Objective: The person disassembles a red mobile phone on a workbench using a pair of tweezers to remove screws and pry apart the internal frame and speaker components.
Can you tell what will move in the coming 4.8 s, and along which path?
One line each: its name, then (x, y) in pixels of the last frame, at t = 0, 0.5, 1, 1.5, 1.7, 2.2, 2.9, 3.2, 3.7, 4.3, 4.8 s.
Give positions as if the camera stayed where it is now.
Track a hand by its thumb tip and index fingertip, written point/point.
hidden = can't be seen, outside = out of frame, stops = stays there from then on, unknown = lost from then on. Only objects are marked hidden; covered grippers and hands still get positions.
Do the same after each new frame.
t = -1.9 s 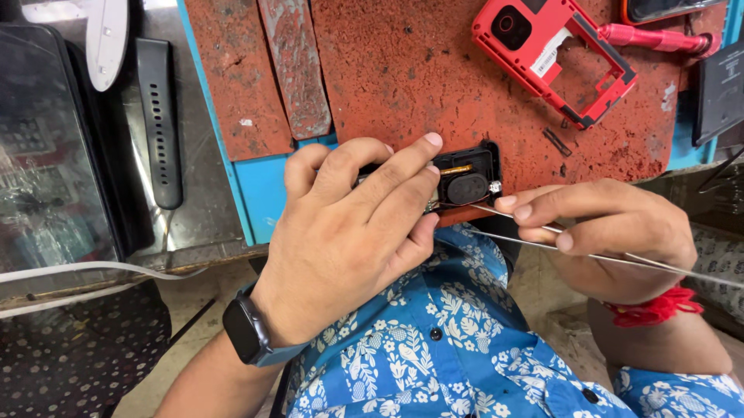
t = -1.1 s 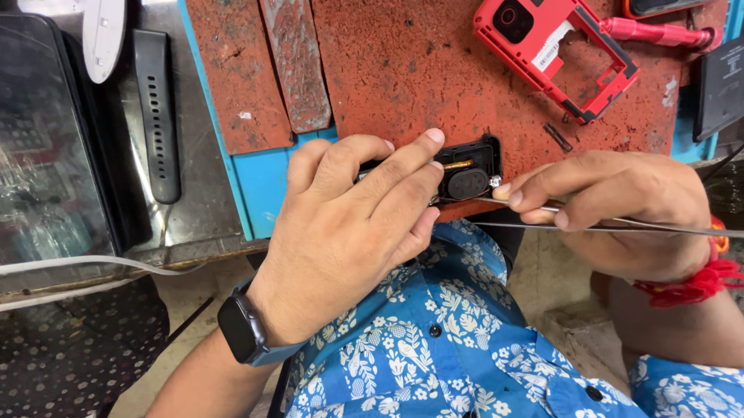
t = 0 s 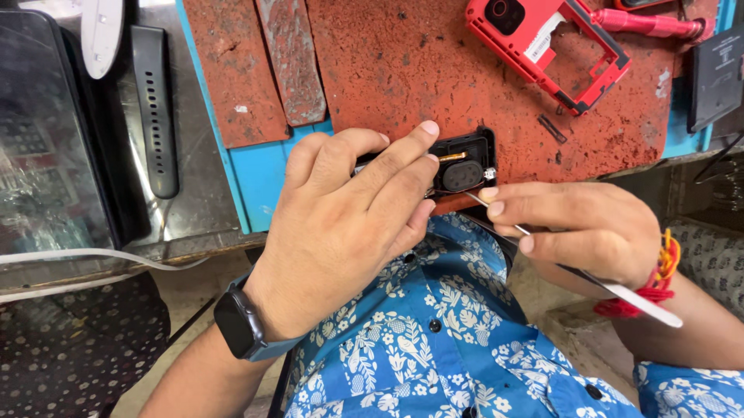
metal tweezers: (570, 265) (566, 268) (559, 269) (546, 272) (543, 273) (529, 272) (514, 272) (565, 270) (616, 249) (617, 197) (616, 217)
left hand: (422, 206)/(427, 160) (425, 207)/(428, 159) (424, 210)/(427, 162) (422, 211)/(426, 164) (422, 211)/(426, 164) (424, 208)/(425, 161) (434, 210)/(432, 155) (441, 209)/(434, 152) stops
right hand: (513, 241)/(533, 238) (518, 247)/(530, 241) (514, 249)/(528, 244) (508, 249)/(528, 248) (505, 246)/(529, 249) (500, 241)/(518, 256) (485, 243)/(495, 253) (510, 249)/(522, 244) (545, 223)/(561, 231) (538, 197)/(564, 201) (543, 209)/(550, 214)

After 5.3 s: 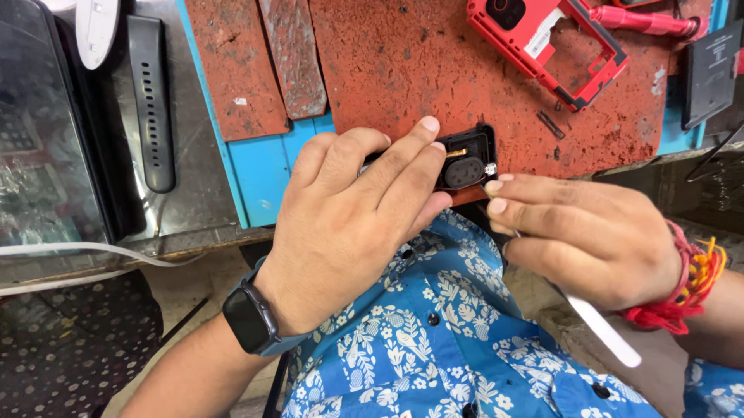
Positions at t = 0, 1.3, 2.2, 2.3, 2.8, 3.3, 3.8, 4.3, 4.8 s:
black keypad phone with open back: (455, 163) (457, 162) (459, 171) (460, 173) (460, 168) (431, 192) (454, 157) (468, 190) (463, 221)
metal tweezers: (558, 283) (539, 282) (508, 267) (539, 280) (591, 272) (678, 168) (681, 147) (663, 101) (657, 125)
left hand: (437, 203)/(429, 151) (444, 214)/(434, 147) (443, 213)/(438, 151) (443, 217)/(440, 153) (449, 213)/(442, 140) (387, 167)/(462, 173) (465, 202)/(441, 104) (483, 233)/(459, 123) (467, 277)/(495, 196)
right hand: (518, 250)/(515, 230) (498, 240)/(495, 232) (475, 233)/(478, 238) (492, 240)/(496, 239) (553, 250)/(561, 244) (638, 165)/(666, 153) (604, 188)/(639, 178) (548, 156)/(608, 145) (563, 172)/(628, 156)

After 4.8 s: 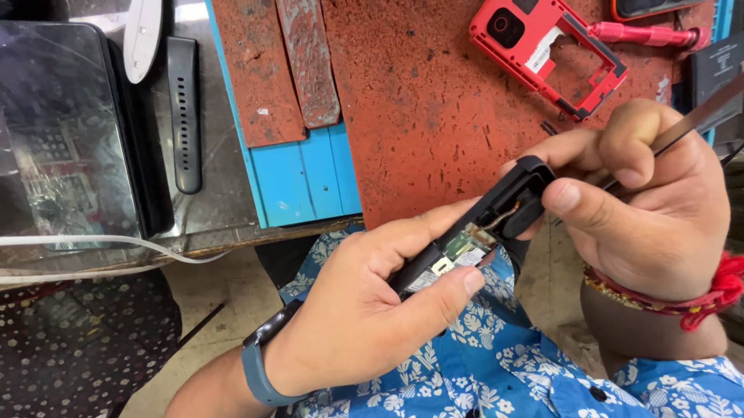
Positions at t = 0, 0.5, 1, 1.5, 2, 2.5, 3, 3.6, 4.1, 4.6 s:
black keypad phone with open back: (471, 232) (472, 228) (448, 194) (424, 179) (425, 193) (451, 217) (462, 246) (466, 255) (469, 238) (474, 268)
metal tweezers: (660, 144) (653, 132) (637, 161) (625, 207) (597, 264) (642, 192) (634, 202) (625, 217) (561, 302) (643, 234)
left hand: (473, 285)/(501, 209) (423, 228)/(488, 195) (408, 185)/(485, 160) (325, 176)/(449, 123) (299, 198)/(438, 146) (345, 168)/(477, 171) (378, 180)/(505, 212) (403, 195)/(515, 223) (436, 220)/(506, 210) (418, 203)/(524, 246)
right hand: (569, 187)/(633, 172) (561, 172)/(623, 165) (662, 127)/(671, 137) (625, 226)/(660, 189) (579, 267)/(602, 224) (718, 203)/(681, 175) (678, 205)/(675, 175) (661, 225)/(663, 179) (482, 244)/(502, 194) (724, 209)/(662, 206)

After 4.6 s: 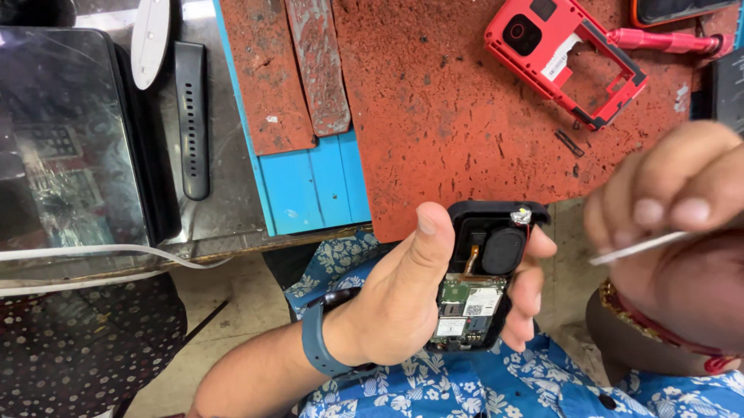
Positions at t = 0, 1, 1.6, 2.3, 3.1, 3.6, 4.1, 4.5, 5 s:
black keypad phone with open back: (481, 276) (475, 253) (485, 280) (478, 276) (476, 302) (480, 301) (480, 279) stops
metal tweezers: (657, 243) (546, 248) (681, 228) (640, 210) (589, 265) (585, 277) (606, 225) (604, 205) (599, 199)
left hand: (425, 210)/(533, 253) (444, 215)/(509, 213) (436, 209)/(539, 260) (381, 214)/(537, 230) (449, 225)/(533, 310) (458, 231)/(516, 328) (457, 223)/(495, 302) (451, 225)/(478, 314) (450, 230)/(466, 326)
right hand: (743, 220)/(677, 214) (503, 262)/(500, 208) (741, 171)/(696, 189) (640, 228)/(694, 152) (561, 254)/(583, 233) (548, 268)/(560, 263) (544, 237)/(549, 221) (542, 229)/(555, 226) (530, 219)/(547, 227)

